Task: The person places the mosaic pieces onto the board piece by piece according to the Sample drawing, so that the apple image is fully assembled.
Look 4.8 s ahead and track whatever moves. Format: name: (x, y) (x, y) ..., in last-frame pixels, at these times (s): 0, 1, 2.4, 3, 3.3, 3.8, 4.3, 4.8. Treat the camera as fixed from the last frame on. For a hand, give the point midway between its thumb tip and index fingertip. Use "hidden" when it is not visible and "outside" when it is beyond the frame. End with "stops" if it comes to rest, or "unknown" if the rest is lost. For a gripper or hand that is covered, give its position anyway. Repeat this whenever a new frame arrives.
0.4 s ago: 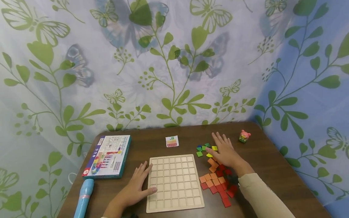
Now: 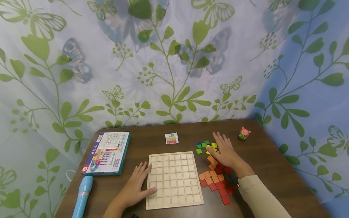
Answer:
small dark blue tile: (199, 146) (199, 146) (199, 146) (197, 143) (195, 142) (193, 140) stops
left hand: (156, 176) (156, 183) unknown
right hand: (214, 140) (212, 145) (202, 147) (200, 148) (199, 148) (199, 146) (199, 148) (195, 146)

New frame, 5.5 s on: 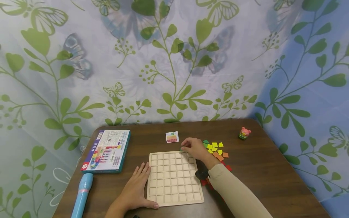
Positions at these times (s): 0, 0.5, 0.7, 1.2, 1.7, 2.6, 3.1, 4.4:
dark green quarter-circle tile: (182, 151) (174, 154) stops
right hand: (184, 148) (175, 153) (173, 154) (173, 155) (173, 156) (173, 156) (173, 155) (191, 140)

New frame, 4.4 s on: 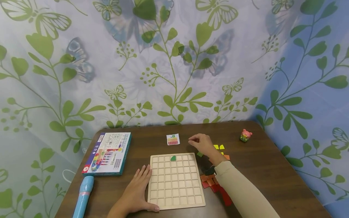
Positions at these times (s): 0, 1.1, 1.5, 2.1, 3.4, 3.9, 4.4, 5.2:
light green square tile: (205, 147) (205, 147) (205, 148) (204, 149) (199, 148) (194, 149) (188, 152) (181, 157)
right hand: (191, 142) (207, 143) (207, 149) (207, 149) (201, 149) (197, 150) (191, 153) (184, 158)

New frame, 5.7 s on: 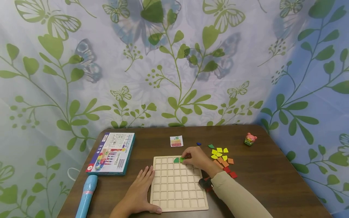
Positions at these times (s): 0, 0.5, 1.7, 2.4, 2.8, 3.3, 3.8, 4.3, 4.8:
light green square tile: (204, 157) (204, 157) (204, 157) (204, 157) (204, 157) (203, 156) (204, 157) (202, 156) (196, 157)
right hand: (184, 162) (184, 162) (191, 153) (206, 146) (206, 153) (205, 158) (205, 159) (204, 157) (198, 158)

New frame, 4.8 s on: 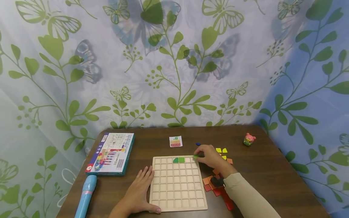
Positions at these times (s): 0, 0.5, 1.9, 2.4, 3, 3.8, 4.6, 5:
light green square tile: (195, 157) (184, 162) (176, 166) stops
right hand: (198, 158) (186, 163) (177, 168) (177, 169) (177, 168) (196, 152) (215, 147) (212, 148)

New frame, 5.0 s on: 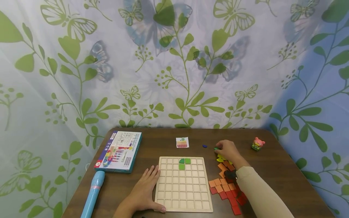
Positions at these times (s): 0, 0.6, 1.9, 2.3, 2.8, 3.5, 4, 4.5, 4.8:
dark green quarter-circle tile: (216, 149) (215, 149) (209, 149) (203, 152) (194, 160) (188, 166) stops
right hand: (218, 150) (217, 150) (211, 150) (205, 153) (196, 159) (189, 164) stops

